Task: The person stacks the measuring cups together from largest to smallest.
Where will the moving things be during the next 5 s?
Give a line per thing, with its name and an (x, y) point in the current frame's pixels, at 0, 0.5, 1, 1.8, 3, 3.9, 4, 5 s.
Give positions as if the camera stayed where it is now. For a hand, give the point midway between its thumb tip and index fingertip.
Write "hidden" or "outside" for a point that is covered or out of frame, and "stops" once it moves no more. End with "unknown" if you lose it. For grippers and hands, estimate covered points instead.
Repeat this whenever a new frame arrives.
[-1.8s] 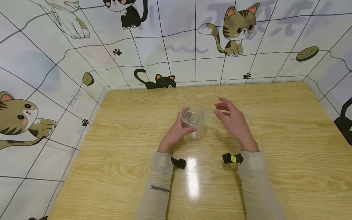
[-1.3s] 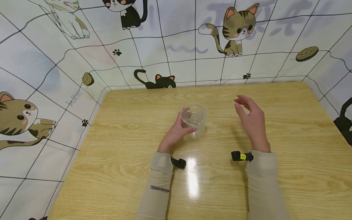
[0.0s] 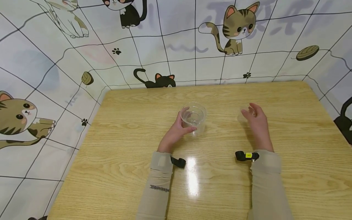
small clear plastic measuring cup: (245, 114) (244, 114) (243, 114) (240, 114) (239, 114) (236, 114) stops
right hand: (250, 105) (245, 107) (245, 109) (243, 109) (242, 108) (239, 109) stops

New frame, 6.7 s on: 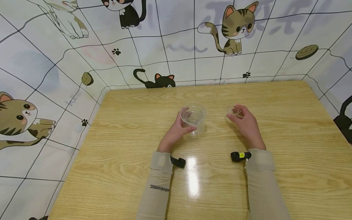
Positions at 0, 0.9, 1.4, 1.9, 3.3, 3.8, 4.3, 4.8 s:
small clear plastic measuring cup: (234, 113) (234, 112) (234, 112) (232, 111) (221, 106) (218, 105) (217, 104) (210, 105)
right hand: (235, 109) (236, 105) (236, 104) (233, 104) (222, 103) (217, 103) (218, 102) (210, 103)

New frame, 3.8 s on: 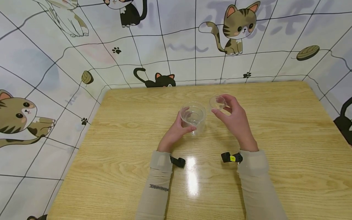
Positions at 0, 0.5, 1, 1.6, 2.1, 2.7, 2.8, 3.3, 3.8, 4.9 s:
small clear plastic measuring cup: (218, 105) (218, 104) (211, 105) (201, 109) (198, 111) (197, 112) (196, 112) (196, 113) (195, 113) (193, 114)
right hand: (218, 103) (219, 102) (211, 103) (202, 107) (199, 109) (197, 110) (196, 111) (195, 112) (196, 113) (195, 116)

